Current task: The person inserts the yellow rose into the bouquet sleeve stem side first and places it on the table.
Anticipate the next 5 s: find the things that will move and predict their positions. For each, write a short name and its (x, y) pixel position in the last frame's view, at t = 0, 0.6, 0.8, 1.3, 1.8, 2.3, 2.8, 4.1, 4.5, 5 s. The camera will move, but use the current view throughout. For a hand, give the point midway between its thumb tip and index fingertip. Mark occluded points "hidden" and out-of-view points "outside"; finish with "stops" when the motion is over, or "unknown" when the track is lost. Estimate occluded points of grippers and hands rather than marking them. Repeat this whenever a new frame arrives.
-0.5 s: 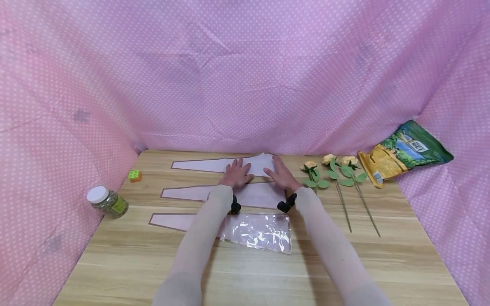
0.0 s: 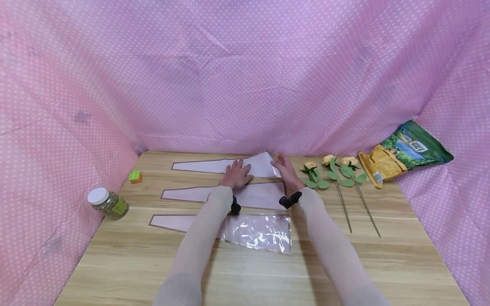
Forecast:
right hand: (275, 157) (288, 154) (288, 153) (285, 152) (282, 152) (279, 153) (273, 153) (273, 156) stops

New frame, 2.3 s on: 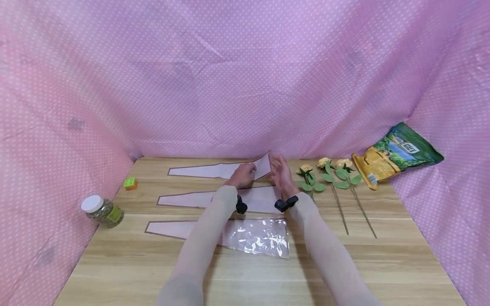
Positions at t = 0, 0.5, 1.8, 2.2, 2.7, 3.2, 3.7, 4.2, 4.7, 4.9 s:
left hand: (253, 172) (260, 159) (259, 168) (261, 168) (258, 169) stops
right hand: (275, 157) (269, 156) (269, 159) (269, 160) (267, 162) (264, 163) (264, 161) (264, 162) (266, 164) (266, 166)

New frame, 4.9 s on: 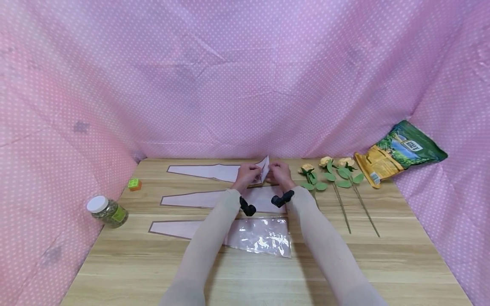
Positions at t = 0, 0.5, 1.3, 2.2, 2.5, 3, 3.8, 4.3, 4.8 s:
right hand: (268, 166) (268, 169) (269, 172) (269, 172) (269, 172) (269, 169) (267, 169) (276, 165) (296, 163)

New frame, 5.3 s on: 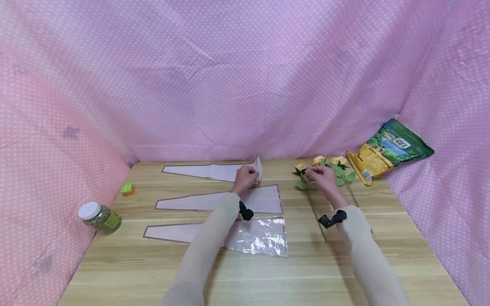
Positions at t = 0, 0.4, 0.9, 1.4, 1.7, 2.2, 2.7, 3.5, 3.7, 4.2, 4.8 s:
yellow rose: (307, 190) (307, 190) (307, 190) (307, 191) (308, 191) (310, 188) (318, 178) (327, 168) (327, 166) (326, 163) (319, 158)
right hand: (306, 170) (312, 185) (310, 198) (308, 203) (308, 204) (312, 197) (318, 185) (326, 171) (326, 168) (323, 166) (314, 161)

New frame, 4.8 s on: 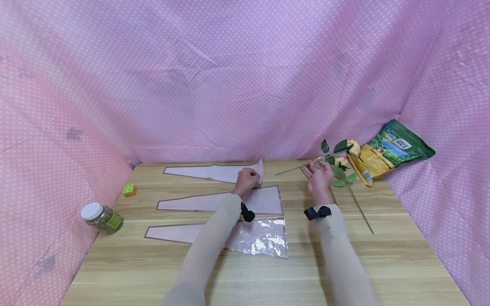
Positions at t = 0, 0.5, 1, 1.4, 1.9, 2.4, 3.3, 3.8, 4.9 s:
yellow rose: (319, 159) (308, 158) (302, 158) (295, 160) (291, 163) (287, 164) (285, 165) (286, 166) (277, 167)
right hand: (314, 162) (301, 160) (295, 160) (290, 162) (286, 165) (280, 166) (284, 165) (284, 165) (275, 168)

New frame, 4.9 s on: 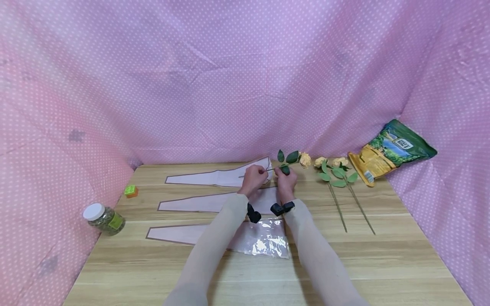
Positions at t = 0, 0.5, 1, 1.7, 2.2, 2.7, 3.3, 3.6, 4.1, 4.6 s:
yellow rose: (277, 167) (274, 167) (273, 167) (275, 169) (274, 168) (269, 169) (266, 169) (262, 170) stops
right hand: (276, 169) (275, 168) (279, 166) (288, 164) (288, 164) (283, 166) (278, 167) (276, 167) (273, 169) (280, 165)

